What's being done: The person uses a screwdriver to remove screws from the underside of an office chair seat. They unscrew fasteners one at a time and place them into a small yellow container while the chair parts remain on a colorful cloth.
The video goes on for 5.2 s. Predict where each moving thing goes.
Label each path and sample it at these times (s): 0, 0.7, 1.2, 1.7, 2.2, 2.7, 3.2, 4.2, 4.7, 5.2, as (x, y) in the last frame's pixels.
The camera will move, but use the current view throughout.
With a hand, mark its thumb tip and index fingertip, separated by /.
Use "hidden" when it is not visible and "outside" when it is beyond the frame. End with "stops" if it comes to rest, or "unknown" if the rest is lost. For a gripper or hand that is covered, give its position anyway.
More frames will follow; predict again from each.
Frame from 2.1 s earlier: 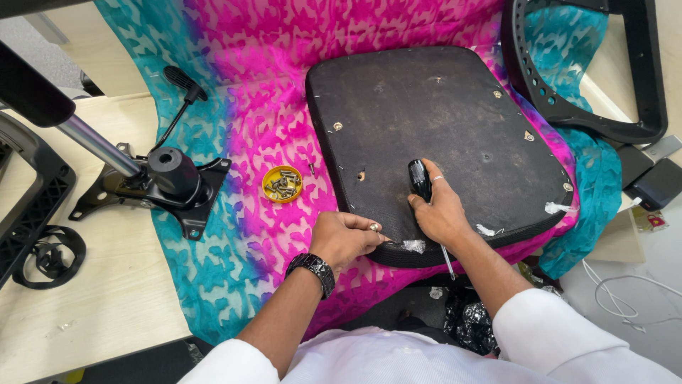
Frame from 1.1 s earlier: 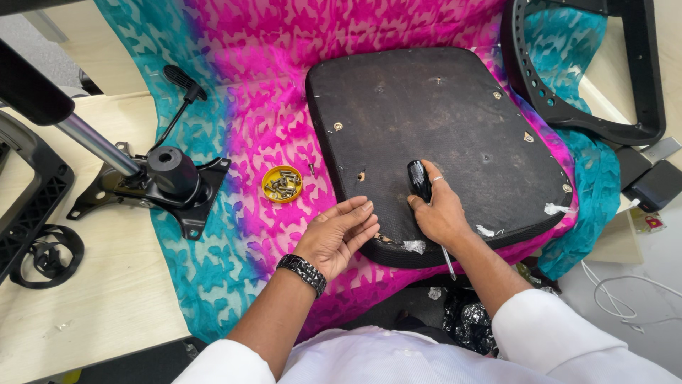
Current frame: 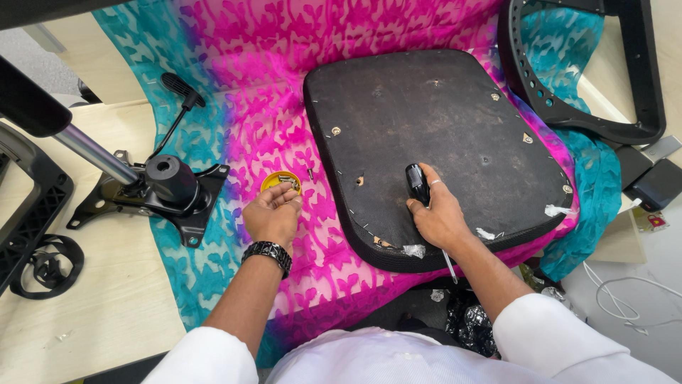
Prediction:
black-handled screwdriver: (423, 198) (423, 199) (423, 200) (421, 198) (420, 198) (419, 197) (422, 197) (448, 184) (532, 177) (599, 152)
left hand: (300, 198)/(291, 184) (282, 218)/(278, 206) (366, 245)/(360, 219) (362, 258)/(374, 240) (372, 251)/(376, 247) (372, 258)/(373, 258) (386, 256)/(391, 248) (428, 254)/(400, 188) (508, 213)/(497, 159) (562, 184)/(556, 182)
right hand: (410, 202)/(423, 163) (410, 203)/(424, 165) (409, 204)/(422, 166) (405, 199)/(416, 176) (404, 201)/(413, 177) (403, 200)/(412, 178) (406, 200)/(413, 177) (436, 180)/(441, 163) (528, 156)/(531, 143) (615, 129)/(623, 125)

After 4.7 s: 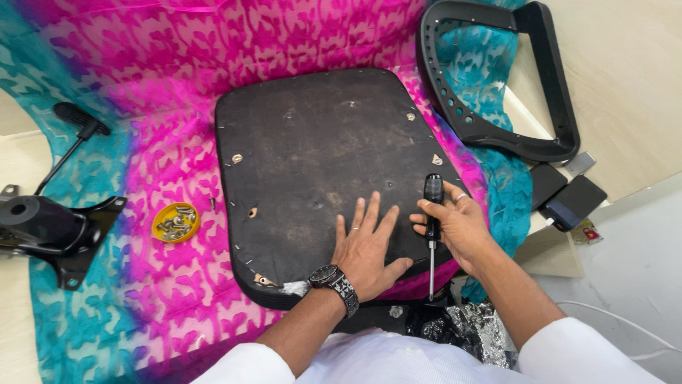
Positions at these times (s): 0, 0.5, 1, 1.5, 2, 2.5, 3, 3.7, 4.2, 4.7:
black-handled screwdriver: (433, 222) (497, 192) (525, 174) (526, 173) (533, 175) (535, 172) (552, 164) (562, 165) stops
small silver screw: (472, 226) (472, 226) (481, 217) (483, 217) (485, 218) (489, 214) (501, 209) (508, 206) stops
left hand: (404, 267)/(393, 207) (462, 229)/(459, 225) (485, 220)/(478, 214) (482, 221)/(478, 215) (480, 226)/(477, 218) (485, 221)/(478, 214) (497, 215)/(489, 210) (501, 212)/(491, 206) stops
right hand: (424, 203)/(433, 185) (507, 171)/(520, 164) (522, 162)/(546, 146) (518, 170)/(562, 128) (528, 159)/(548, 133) (526, 158)/(546, 130) (541, 152)/(557, 124) (554, 149)/(557, 127) (554, 147)/(558, 123) (561, 144)/(561, 124)

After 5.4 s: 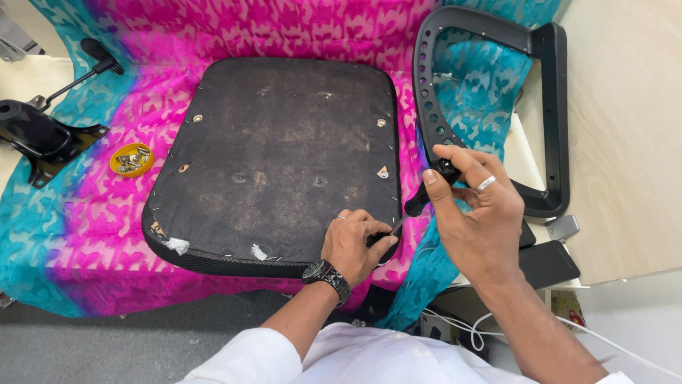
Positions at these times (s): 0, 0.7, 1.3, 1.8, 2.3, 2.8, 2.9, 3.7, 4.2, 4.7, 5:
right hand: (427, 174)/(436, 147) (418, 178)/(433, 150) (413, 177)/(428, 150) (408, 175)/(423, 148) (407, 176)/(420, 147) (403, 189)/(420, 143) (403, 190)/(419, 139) (422, 171)/(425, 145) (422, 171)/(428, 138) (412, 176)/(429, 136) (412, 176)/(429, 142)

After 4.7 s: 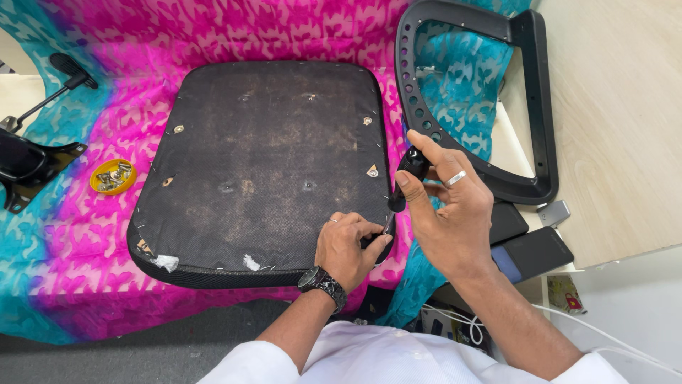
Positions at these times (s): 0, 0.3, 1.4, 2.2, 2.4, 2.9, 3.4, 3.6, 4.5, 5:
right hand: (397, 176)/(411, 134) (397, 176)/(412, 140) (399, 170)/(408, 137) (389, 178)/(401, 129) (398, 171)/(408, 123) (405, 161)/(416, 118) (405, 159)/(409, 125) (400, 156)/(406, 124) (412, 152)/(421, 115) (397, 158)/(407, 126)

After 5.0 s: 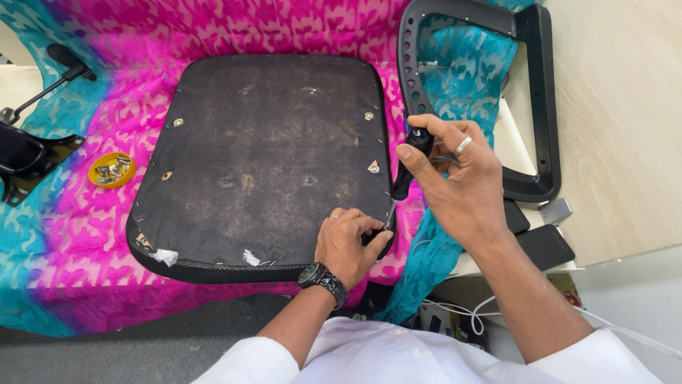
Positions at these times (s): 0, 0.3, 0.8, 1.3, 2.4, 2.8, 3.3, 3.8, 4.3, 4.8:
right hand: (400, 153)/(410, 121) (399, 156)/(403, 119) (401, 151)/(407, 126) (395, 155)/(403, 128) (408, 158)/(419, 114) (399, 159)/(411, 118) (403, 156)/(416, 121) (402, 160)/(416, 122) (405, 161)/(418, 122) (410, 155)/(425, 121)

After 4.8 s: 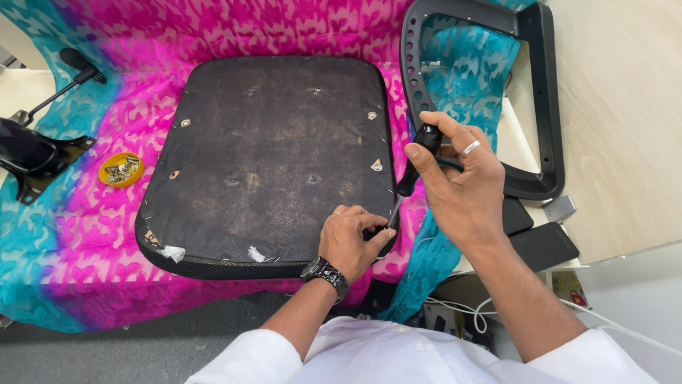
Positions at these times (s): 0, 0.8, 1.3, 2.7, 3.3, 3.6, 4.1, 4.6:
right hand: (410, 151)/(425, 118) (413, 137)/(426, 105) (403, 135)/(415, 106) (408, 141)/(419, 112) (406, 140)/(416, 114) (410, 141)/(420, 111) (410, 145)/(413, 121) (410, 146)/(416, 116)

